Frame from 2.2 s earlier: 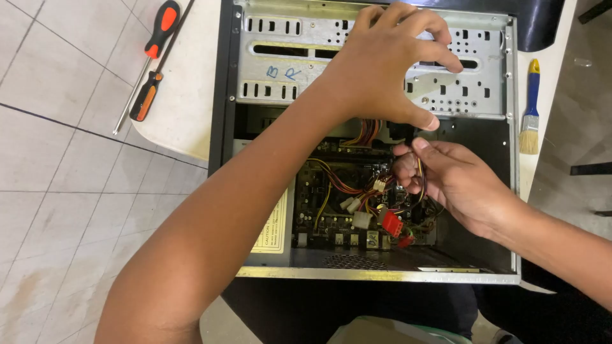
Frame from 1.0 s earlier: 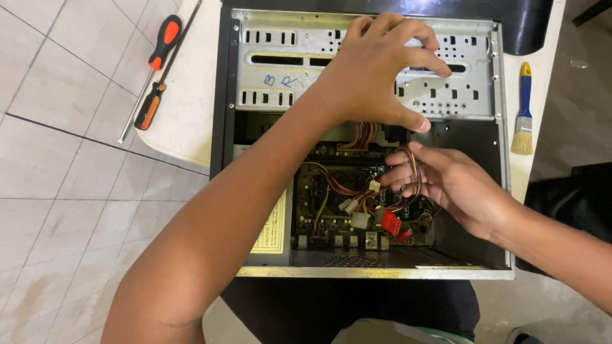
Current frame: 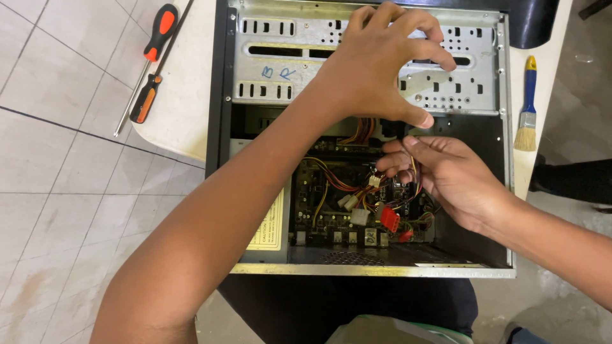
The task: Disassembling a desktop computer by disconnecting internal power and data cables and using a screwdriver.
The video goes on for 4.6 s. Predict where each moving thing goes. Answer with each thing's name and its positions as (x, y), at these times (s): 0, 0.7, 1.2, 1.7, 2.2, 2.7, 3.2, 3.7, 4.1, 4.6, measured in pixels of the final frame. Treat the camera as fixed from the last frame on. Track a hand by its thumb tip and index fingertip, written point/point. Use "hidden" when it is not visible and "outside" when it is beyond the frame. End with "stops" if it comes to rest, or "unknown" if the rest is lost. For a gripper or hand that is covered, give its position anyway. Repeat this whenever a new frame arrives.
bundle of multicolored power cables with connectors: (378, 195) (377, 195) (370, 196) (371, 197) (389, 201) (413, 189) (388, 183) (384, 187) (378, 192) (363, 174)
left hand: (431, 124)/(447, 71) (421, 99)/(453, 91) (428, 121)/(450, 113) (429, 121)/(453, 89) (430, 120)/(453, 93) (455, 149)/(435, 153) (432, 146)/(402, 141) (423, 143)/(397, 140) (392, 240)/(378, 174) (359, 185)/(363, 177)
right hand: (405, 140)/(384, 150) (418, 139)/(405, 165) (414, 139)/(395, 159) (404, 140)/(385, 151) (458, 184)/(448, 141) (440, 277)/(435, 267) (446, 267)/(442, 270) (455, 266)/(446, 267) (443, 256)/(433, 251) (443, 251)/(439, 244)

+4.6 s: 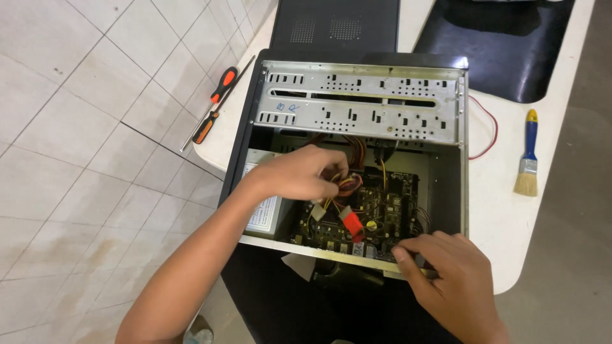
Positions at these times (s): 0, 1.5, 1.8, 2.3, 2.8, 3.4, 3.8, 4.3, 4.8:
bundle of multicolored power cables with connectors: (344, 188) (348, 170) (367, 189) (370, 183) (341, 168) (344, 171) (363, 161) (358, 174) (332, 164)
left hand: (333, 192)/(340, 188) (335, 122)/(336, 138) (377, 239)/(388, 177) (354, 171)/(360, 185) (339, 160)/(335, 141) (337, 174)/(343, 160) (340, 183)/(333, 161) (342, 189)/(356, 176) (364, 103)/(363, 119)
right hand: (395, 252)/(397, 249) (395, 181)/(387, 181) (402, 166)/(395, 170) (423, 157)/(411, 165) (383, 187)/(373, 170) (381, 197)/(376, 180) (396, 175)/(399, 175) (392, 196)/(392, 182) (418, 191)/(409, 176)

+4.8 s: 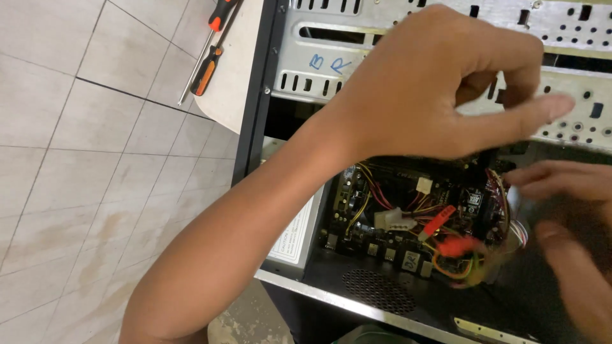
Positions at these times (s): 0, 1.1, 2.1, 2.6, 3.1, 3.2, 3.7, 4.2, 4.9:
bundle of multicolored power cables with connectors: (426, 218) (463, 242) (412, 241) (391, 248) (397, 231) (392, 229) (365, 226) (357, 219) (363, 221)
left hand: (560, 110)/(504, 118) (553, 224)/(493, 224) (425, 246)/(424, 224) (421, 258)/(392, 247) (435, 246)/(426, 235) (434, 243)/(423, 232) (417, 247)/(394, 236) (412, 253)/(414, 210) (417, 256)/(418, 211)
right hand: (544, 223)/(532, 195) (579, 217)/(583, 181) (589, 215)/(556, 183) (594, 206)/(559, 180) (572, 208)/(550, 181) (567, 207)/(545, 184) (585, 214)/(549, 190) (567, 211)/(540, 191) outside

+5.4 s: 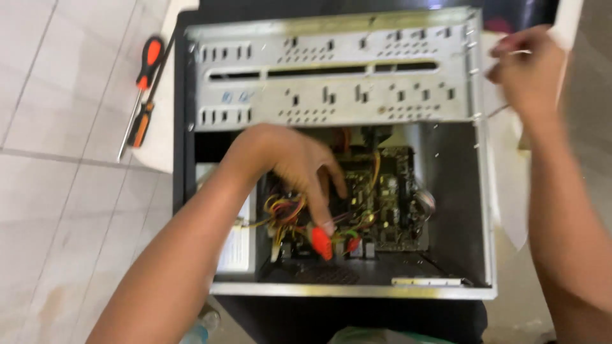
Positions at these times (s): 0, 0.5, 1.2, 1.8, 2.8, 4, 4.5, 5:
bundle of multicolored power cables with connectors: (292, 212) (288, 211) (299, 209) (301, 209) (315, 217) (323, 222) (324, 224) (319, 226)
red SATA data cable: (509, 46) (586, 56) (543, 132) (421, 308) (385, 217) (419, 228) (406, 228) (411, 228)
left hand: (330, 229)/(343, 200) (319, 231)/(334, 202) (330, 233)/(340, 201) (331, 232)/(338, 202) (326, 232)/(331, 203) (330, 208)/(321, 210) (339, 216)/(323, 210) (336, 218)/(318, 214)
right hand: (513, 59)/(507, 51) (599, 71)/(602, 44) (489, 145)/(455, 108) (431, 150)/(412, 150) (392, 165)/(389, 166) (406, 167)/(398, 164) (395, 164)/(389, 167) (396, 159)/(390, 167)

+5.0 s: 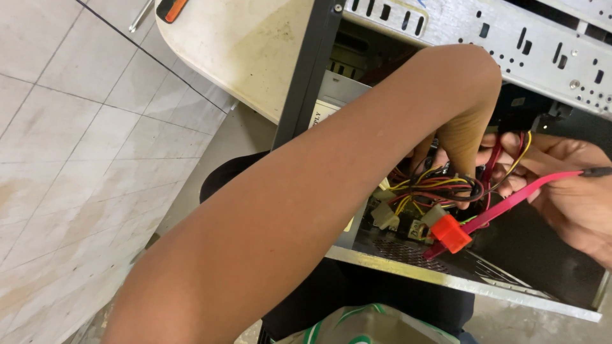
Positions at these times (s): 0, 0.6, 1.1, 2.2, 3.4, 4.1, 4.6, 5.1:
bundle of multicolored power cables with connectors: (427, 191) (432, 185) (436, 174) (430, 187) (428, 197) (425, 198) (426, 198) (430, 197)
red SATA data cable: (483, 218) (477, 210) (482, 201) (497, 243) (500, 241) (499, 243) (500, 245) (493, 241)
left hand: (469, 187)/(422, 176) (478, 185)/(428, 163) (502, 200)/(443, 167) (487, 203)/(441, 179) (484, 206)/(441, 182) (482, 205)/(439, 184) (479, 203)/(436, 182) (485, 206)/(438, 181)
right hand: (505, 140)/(483, 147) (537, 170)/(523, 153) (580, 135)/(578, 144) (533, 164)/(511, 161) (539, 160)/(520, 154) (532, 157)/(523, 156) (532, 152)/(522, 155) (529, 156)/(516, 156)

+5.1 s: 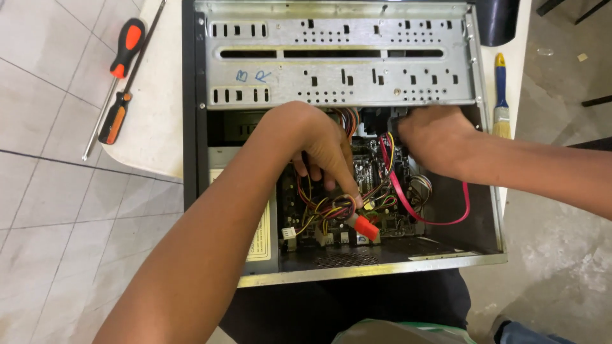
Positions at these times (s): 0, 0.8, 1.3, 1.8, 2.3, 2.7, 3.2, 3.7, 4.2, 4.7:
bundle of multicolored power cables with connectors: (333, 208) (336, 207) (339, 208) (340, 210) (344, 210) (348, 212) (351, 208) (350, 204) (355, 207) (368, 209)
red SATA data cable: (435, 223) (383, 209) (378, 203) (381, 201) (382, 201) (392, 218) (400, 196) stops
yellow-handled screwdriver: hidden hidden hidden hidden hidden hidden (480, 201) (468, 191) (457, 206) (509, 179)
left hand: (363, 202)/(344, 192) (366, 202)/(346, 195) (367, 203)/(347, 196) (370, 204)/(349, 196) (372, 202)/(351, 194) (374, 205)/(355, 192) (375, 206)/(351, 177) (379, 206)/(349, 175) (382, 198)/(354, 180) (403, 106)/(406, 102)
right hand: (431, 143)/(424, 146) (420, 144)/(421, 153) (419, 148)/(425, 155) (423, 146)/(424, 156) (418, 152)/(424, 162) (391, 166)/(418, 167) (517, 181)/(519, 173) (450, 207)/(453, 192) (434, 210)/(437, 213) (479, 179)/(471, 177)

